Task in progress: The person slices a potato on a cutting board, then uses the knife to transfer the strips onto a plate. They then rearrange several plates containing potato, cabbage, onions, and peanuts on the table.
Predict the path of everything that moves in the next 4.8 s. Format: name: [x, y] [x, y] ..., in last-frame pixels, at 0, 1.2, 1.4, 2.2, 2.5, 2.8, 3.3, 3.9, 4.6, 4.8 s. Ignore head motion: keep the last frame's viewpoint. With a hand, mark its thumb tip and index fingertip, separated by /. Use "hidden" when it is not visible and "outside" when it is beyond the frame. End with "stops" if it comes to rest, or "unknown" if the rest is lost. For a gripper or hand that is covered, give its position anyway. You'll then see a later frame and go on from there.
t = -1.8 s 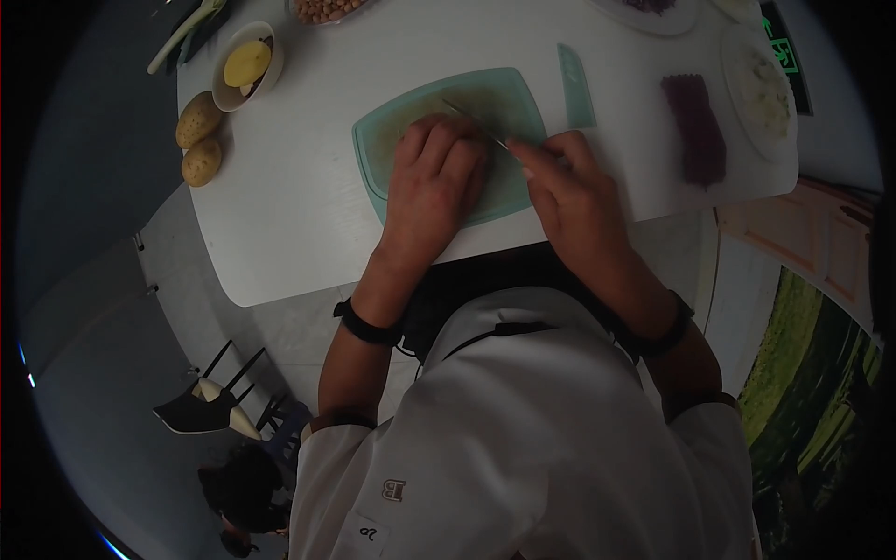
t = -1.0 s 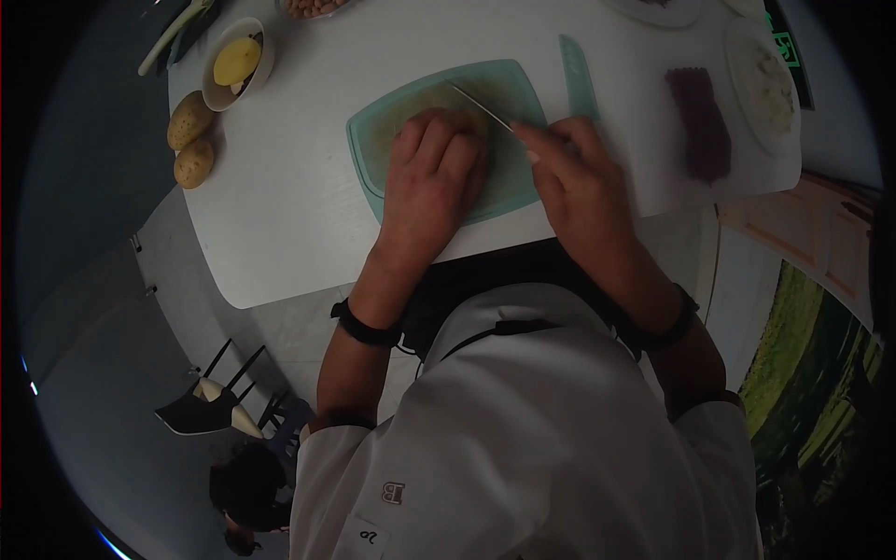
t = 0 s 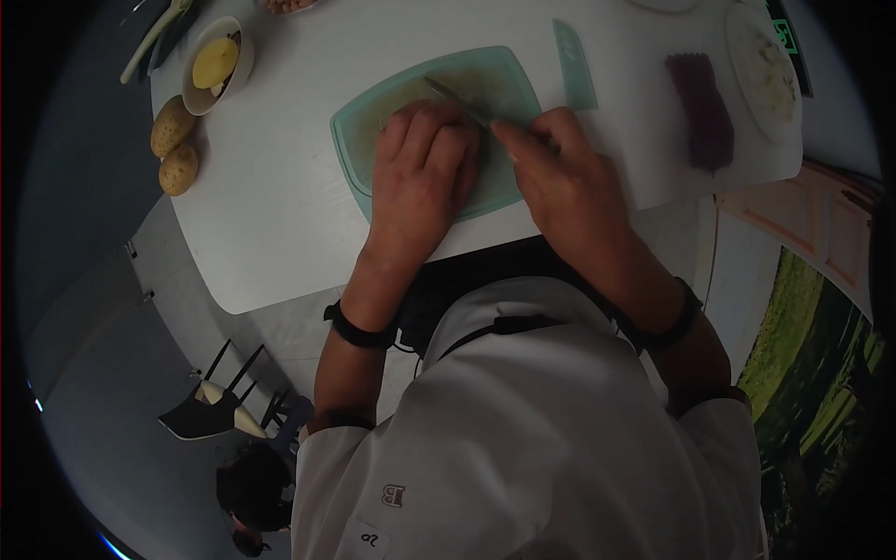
small kitchen knife with teal handle: [484, 120] [497, 137] [498, 139] [498, 139] [496, 140] [480, 122] [496, 141] [480, 125] [499, 141] [503, 147]
right hand: [525, 156]/[502, 127] [528, 170]/[514, 140] [541, 172]/[516, 141] [538, 167]/[514, 138] [538, 171]/[513, 140] [518, 157]/[496, 126] [538, 170]/[512, 141] [518, 157]/[497, 128] [539, 172]/[513, 140] [543, 178]/[517, 146]

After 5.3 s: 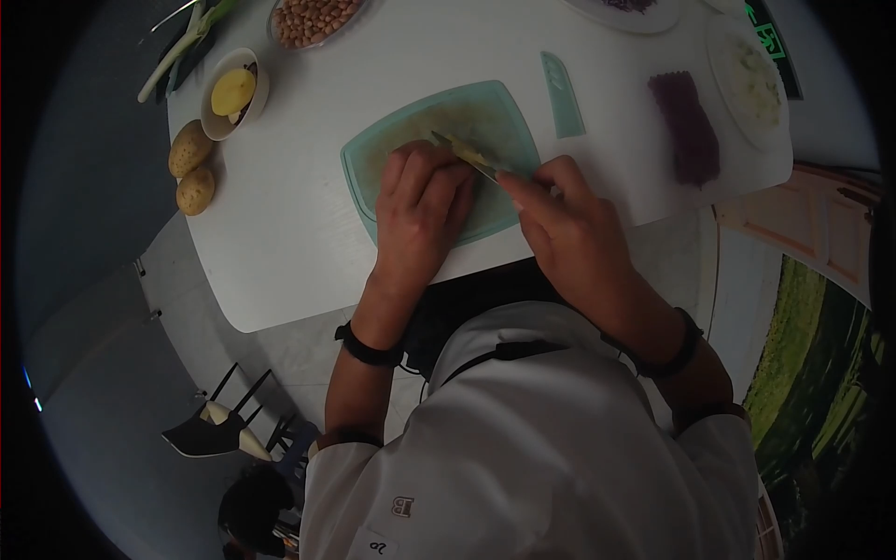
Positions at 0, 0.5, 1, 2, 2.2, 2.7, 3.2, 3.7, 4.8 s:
small kitchen knife with teal handle: [491, 174] [480, 153] [490, 148] [492, 137] [497, 137] [501, 149] [515, 141] [488, 159] [488, 171]
pile of thin potato strips: [468, 153] [458, 137] [465, 127] [468, 122] stops
left hand: [463, 178]/[466, 170] [463, 178]/[464, 170] [464, 177]/[464, 167] [498, 199]/[486, 149] [504, 200]/[489, 142] [510, 197]/[488, 127] [445, 189]/[434, 159] [451, 195]/[455, 179] [457, 187]/[462, 175]
right hand: [529, 207]/[504, 177] [512, 176]/[494, 150] [518, 170]/[502, 150] [524, 175]/[509, 145] [528, 177]/[513, 146] [529, 185]/[513, 152] [536, 174]/[525, 143] [518, 186]/[501, 160] [524, 203]/[505, 175]

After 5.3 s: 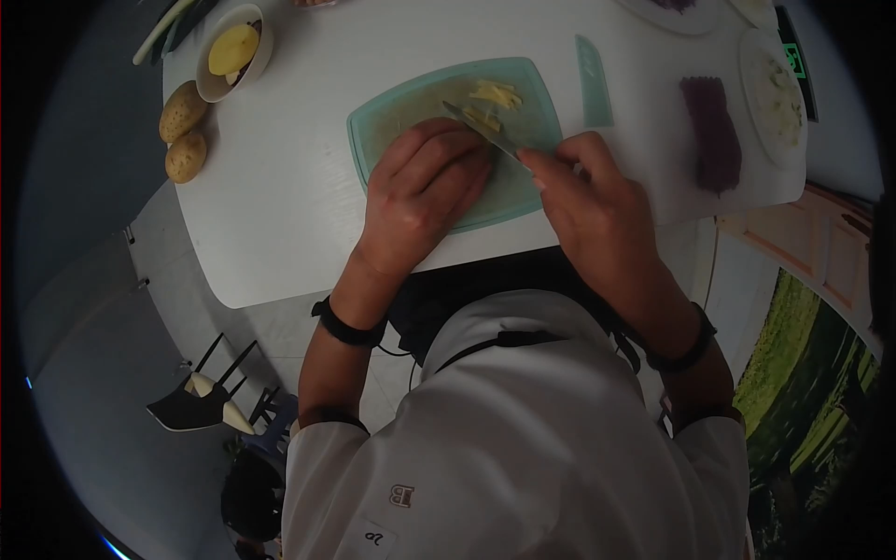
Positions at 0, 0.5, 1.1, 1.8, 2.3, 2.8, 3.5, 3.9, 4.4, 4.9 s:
small kitchen knife with teal handle: [510, 150] [510, 146] [509, 140] [515, 150] [516, 150] [509, 136] [519, 155] [514, 151] [506, 131] [517, 139]
right hand: [545, 181]/[527, 154] [549, 171]/[524, 145] [544, 162]/[524, 138] [547, 181]/[529, 150] [553, 176]/[530, 151] [539, 163]/[524, 137] [554, 183]/[532, 156] [553, 180]/[530, 153] [537, 153]/[522, 131] [551, 163]/[532, 138]

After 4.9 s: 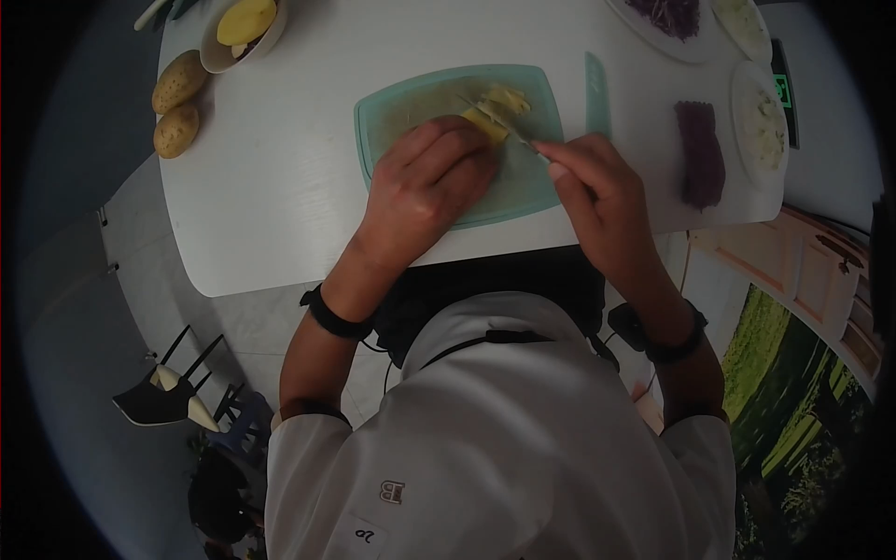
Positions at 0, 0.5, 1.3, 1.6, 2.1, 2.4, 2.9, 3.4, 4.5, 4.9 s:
left hand: [480, 164]/[483, 157] [481, 163]/[485, 154] [481, 165]/[487, 155] [481, 165]/[487, 155] [478, 165]/[484, 154] [478, 164]/[483, 155] [478, 165]/[482, 155] [482, 170]/[485, 161] [530, 207]/[520, 118] [528, 216]/[506, 115]
right hand: [556, 168]/[539, 143] [549, 183]/[535, 159] [550, 191]/[539, 164] [556, 186]/[538, 159] [533, 167]/[527, 144] [549, 154]/[536, 135] [560, 159]/[545, 132] [547, 165]/[540, 139] stops

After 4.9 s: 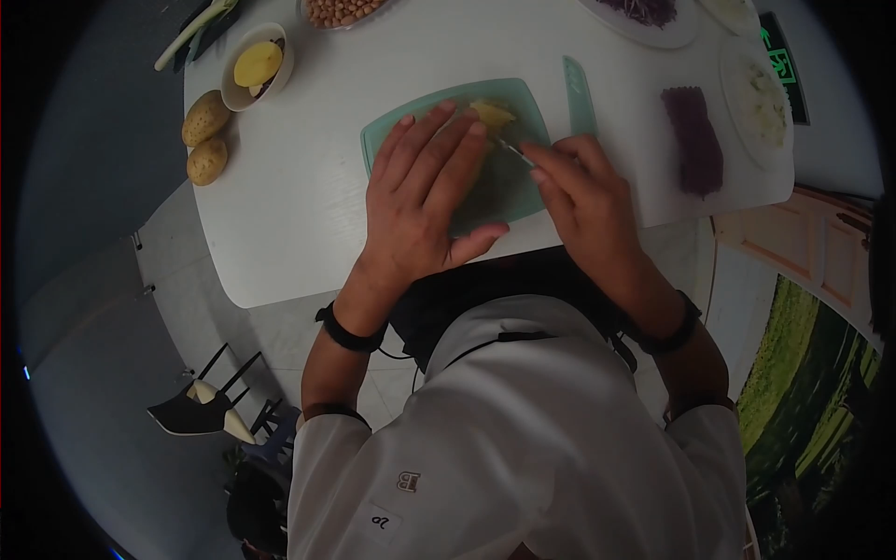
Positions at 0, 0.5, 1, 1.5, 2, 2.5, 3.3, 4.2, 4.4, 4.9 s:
left hand: [514, 217]/[482, 128] [469, 187]/[472, 168] stops

